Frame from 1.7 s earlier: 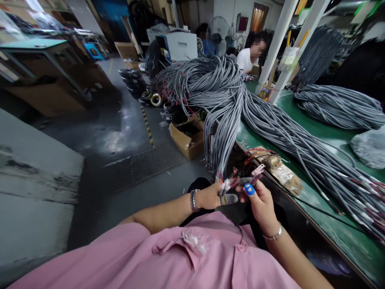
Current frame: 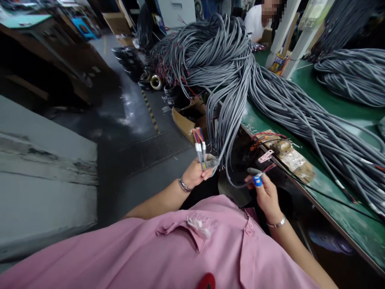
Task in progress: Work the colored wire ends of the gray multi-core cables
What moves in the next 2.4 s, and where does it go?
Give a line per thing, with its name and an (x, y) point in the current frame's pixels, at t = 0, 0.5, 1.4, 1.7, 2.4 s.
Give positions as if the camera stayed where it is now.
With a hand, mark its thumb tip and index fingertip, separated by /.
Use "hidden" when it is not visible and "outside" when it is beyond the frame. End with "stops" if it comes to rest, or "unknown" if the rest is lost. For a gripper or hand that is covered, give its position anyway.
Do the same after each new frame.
bunch of gray cable ends with white sleeves: (200, 149) (236, 161) (233, 153) (237, 152) (239, 152)
single gray multi-core cable: (249, 183) (241, 180) (238, 174) (242, 172) (244, 173)
left hand: (215, 162)/(217, 163) (249, 176)/(244, 178) (248, 169)/(242, 172) (251, 169)/(243, 171) (252, 169)/(245, 171)
right hand: (255, 180)/(250, 175) (242, 181)/(244, 181) (251, 172)/(251, 175) (255, 170)/(252, 170) (255, 169)/(254, 171)

